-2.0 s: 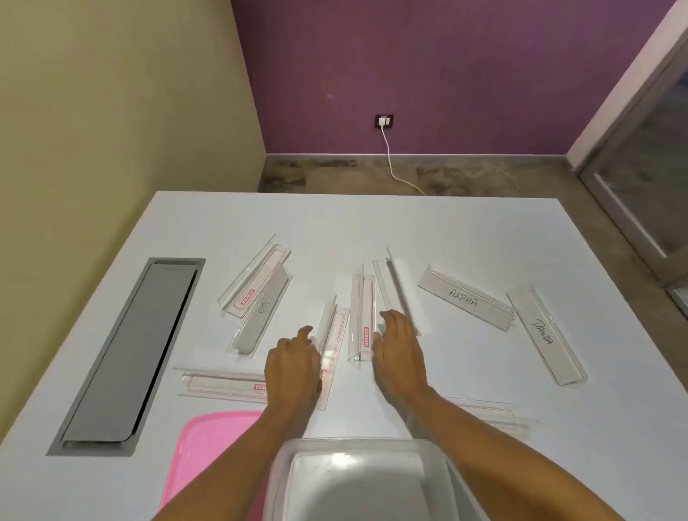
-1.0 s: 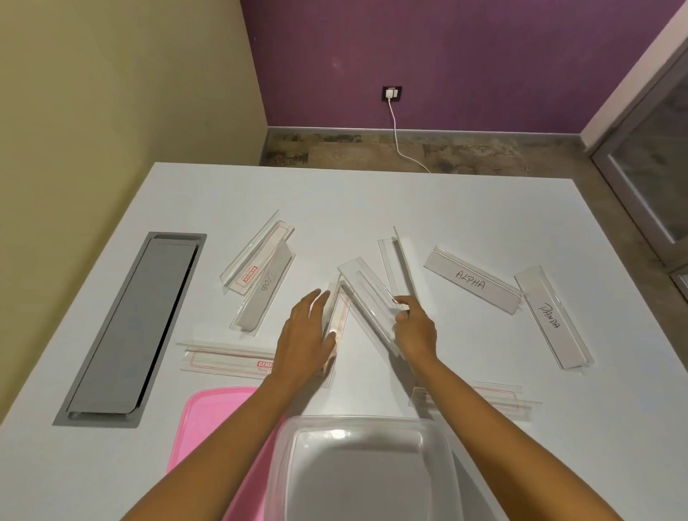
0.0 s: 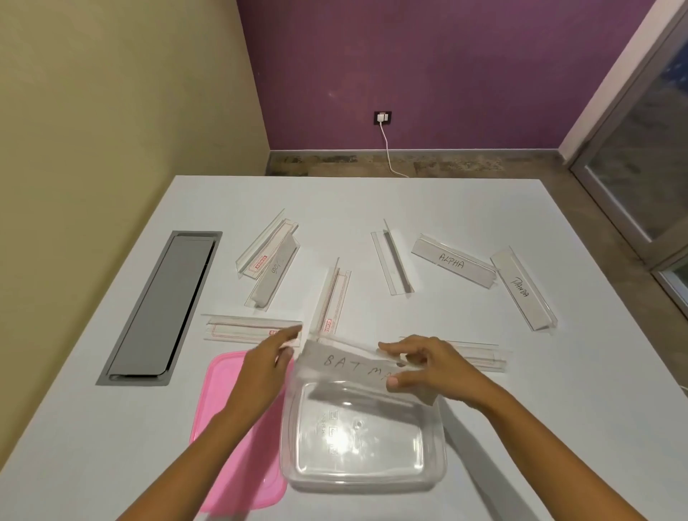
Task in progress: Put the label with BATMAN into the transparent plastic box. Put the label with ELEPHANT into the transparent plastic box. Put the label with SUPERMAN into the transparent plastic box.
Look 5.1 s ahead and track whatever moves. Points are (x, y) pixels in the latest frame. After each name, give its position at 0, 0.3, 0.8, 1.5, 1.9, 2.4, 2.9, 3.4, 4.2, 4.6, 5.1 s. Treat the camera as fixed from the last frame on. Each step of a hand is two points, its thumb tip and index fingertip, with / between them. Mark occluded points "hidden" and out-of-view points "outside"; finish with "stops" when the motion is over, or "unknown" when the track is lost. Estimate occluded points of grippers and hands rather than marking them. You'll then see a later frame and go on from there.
BATMAN label in clear holder: (363, 370) (350, 409) (354, 407) (363, 413) (363, 413) (363, 413) (363, 413) hidden hidden hidden hidden
ELEPHANT label in clear holder: (464, 354) (464, 354) (464, 354) (464, 354) (452, 358) (415, 369) (370, 395) (364, 403) (362, 406) stops
left hand: (292, 348)/(300, 320) (294, 372)/(306, 357) (295, 375)/(304, 358) (294, 376)/(303, 357) (293, 363)/(295, 348) (369, 370)/(384, 315) (328, 419)/(342, 366) (323, 412)/(340, 373) (329, 399)/(341, 379) (329, 332)/(323, 323) (309, 319)/(311, 322)
right hand: (385, 384)/(378, 345) (373, 422)/(363, 381) (381, 406)/(369, 388) (451, 360)/(449, 343) (459, 353)/(455, 339) (404, 403)/(408, 334) (397, 421)/(379, 366) (389, 419)/(375, 379) (389, 412)/(376, 380) (382, 368)/(373, 359) (369, 330)/(360, 321)

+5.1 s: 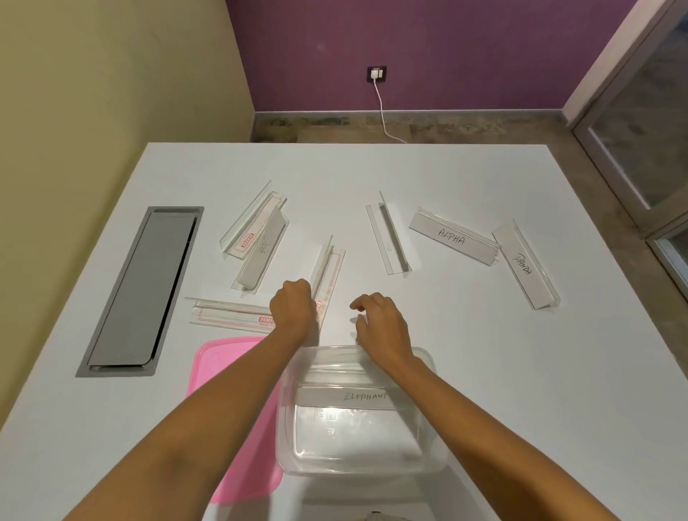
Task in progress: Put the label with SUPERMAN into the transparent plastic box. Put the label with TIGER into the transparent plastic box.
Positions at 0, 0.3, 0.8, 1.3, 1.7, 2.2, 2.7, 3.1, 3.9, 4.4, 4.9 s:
SUPERMAN label in clear holder: (324, 281) (332, 267) (353, 255) (355, 334) (354, 404) stops
TIGER label in clear holder: (238, 315) (238, 315) (238, 315) (238, 315) (238, 315) (238, 315) (238, 315) (238, 315) (244, 301) (288, 279) (343, 338)
left hand: (301, 304)/(303, 307) (307, 291)/(312, 300) (347, 291)/(348, 280) (326, 336)/(284, 248) (314, 415)/(323, 363) (288, 386)/(297, 353) (288, 380)/(294, 351) (287, 356)/(287, 336) (271, 306)/(269, 307) (298, 300)/(305, 295) (309, 313)/(337, 328)
right hand: (365, 315)/(355, 306) (360, 294)/(359, 286) (358, 287)/(341, 290) (378, 362)/(382, 327) (387, 410)/(383, 372) (384, 407)/(383, 366) (405, 421)/(398, 396) (383, 365)/(378, 357) (360, 321)/(349, 317) (361, 295)/(348, 283) (381, 330)/(347, 272)

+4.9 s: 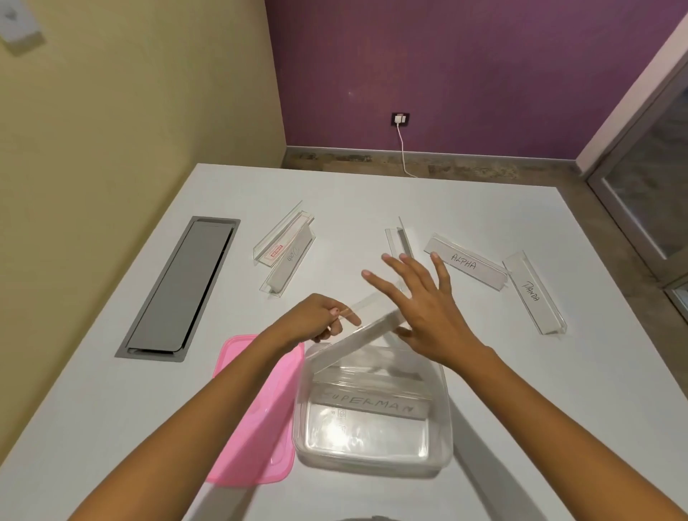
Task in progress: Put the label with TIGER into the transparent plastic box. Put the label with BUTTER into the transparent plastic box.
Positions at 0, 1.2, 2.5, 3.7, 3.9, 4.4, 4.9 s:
TIGER label in clear holder: (362, 331) (362, 397) (370, 398) stops
BUTTER label in clear holder: (400, 241) (400, 241) (404, 252) (369, 257) (358, 270) (366, 300) (371, 369)
left hand: (334, 308)/(357, 322) (314, 352)/(316, 340) (344, 345)/(354, 341) (372, 261)/(355, 264) (362, 251)/(363, 268) (374, 303)/(369, 287) (305, 338)/(310, 322)
right hand: (395, 329)/(371, 271) (397, 414)/(391, 374) (420, 276)/(427, 273) (413, 294)/(407, 294) (405, 305)/(402, 297) (374, 354)/(385, 309) (403, 398)/(395, 356)

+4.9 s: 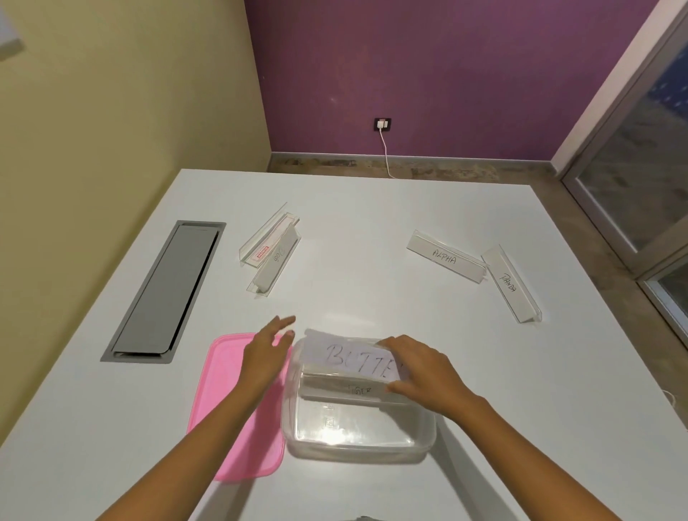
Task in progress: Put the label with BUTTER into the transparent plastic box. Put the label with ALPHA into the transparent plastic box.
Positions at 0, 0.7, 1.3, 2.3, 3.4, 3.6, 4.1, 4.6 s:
BUTTER label in clear holder: (356, 359) (349, 383) (367, 388) stops
ALPHA label in clear holder: (446, 257) (446, 257) (446, 257) (439, 260) (373, 338) (362, 387) (349, 419) (350, 427)
left hand: (292, 331)/(296, 317) (299, 353)/(301, 334) (341, 332)/(341, 313) (356, 331)/(352, 340) (339, 354)/(340, 303) (321, 396)/(324, 350) (304, 366)/(316, 355) (317, 388)/(324, 370)
right hand: (387, 385)/(379, 345) (391, 405)/(379, 371) (422, 295)/(415, 284) (449, 282)/(463, 264) (397, 369)/(390, 325) (384, 405)/(376, 359) (371, 431)/(364, 387) (387, 426)/(369, 406)

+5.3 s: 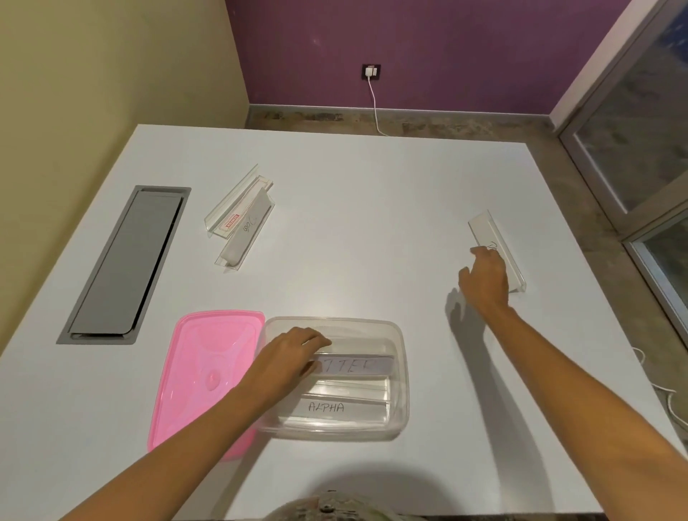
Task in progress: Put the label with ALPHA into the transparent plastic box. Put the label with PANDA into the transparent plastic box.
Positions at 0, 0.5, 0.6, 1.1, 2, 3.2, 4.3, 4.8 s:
PANDA label in clear holder: (496, 247) (495, 246) (494, 247) (488, 258) (387, 302) (327, 409) stops
left hand: (311, 371)/(325, 349) (323, 356)/(331, 338) (323, 355)/(331, 338) (325, 355)/(332, 338) (314, 347)/(309, 303) (299, 380)/(297, 370) (298, 361)/(307, 339) (274, 312)/(279, 305)
right hand: (472, 272)/(475, 256) (493, 264)/(511, 252) (492, 266)/(511, 252) (482, 281)/(513, 265) (405, 330)/(408, 282) (347, 419)/(329, 379) (341, 414)/(321, 383) (322, 321)/(316, 321)

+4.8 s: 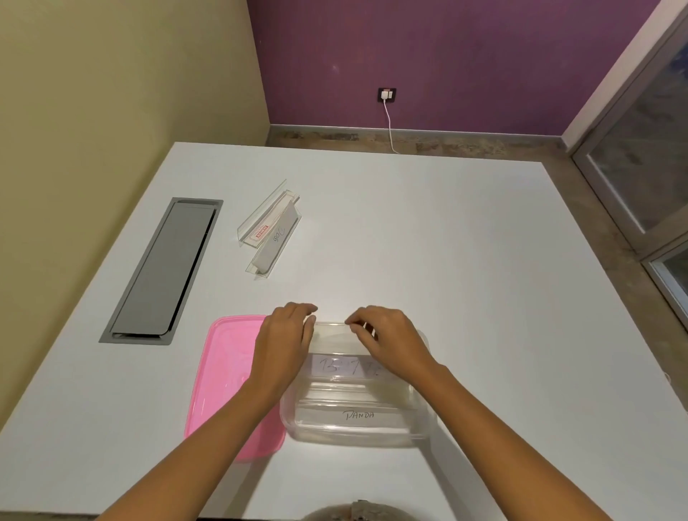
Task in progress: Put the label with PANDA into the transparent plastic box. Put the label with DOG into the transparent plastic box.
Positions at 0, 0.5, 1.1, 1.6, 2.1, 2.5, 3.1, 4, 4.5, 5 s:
DOG label in clear holder: (275, 237) (275, 237) (298, 238) (304, 240) (340, 296) (355, 375) (353, 406) stops
left hand: (309, 315)/(312, 309) (274, 260)/(259, 243) (287, 257)/(285, 254) (311, 257)/(286, 240) (304, 299)/(303, 258) (282, 349)/(288, 323) (288, 357)/(290, 333) (290, 353)/(291, 333) (280, 331)/(279, 320) (258, 242)/(242, 227)
right hand: (354, 324)/(348, 324) (325, 272)/(315, 269) (303, 248)/(316, 237) (318, 256)/(319, 248) (366, 314)/(360, 284) (394, 390)/(380, 350) (384, 423)/(370, 384) (386, 414)/(337, 388) (358, 329)/(343, 326) (350, 278)/(338, 277)

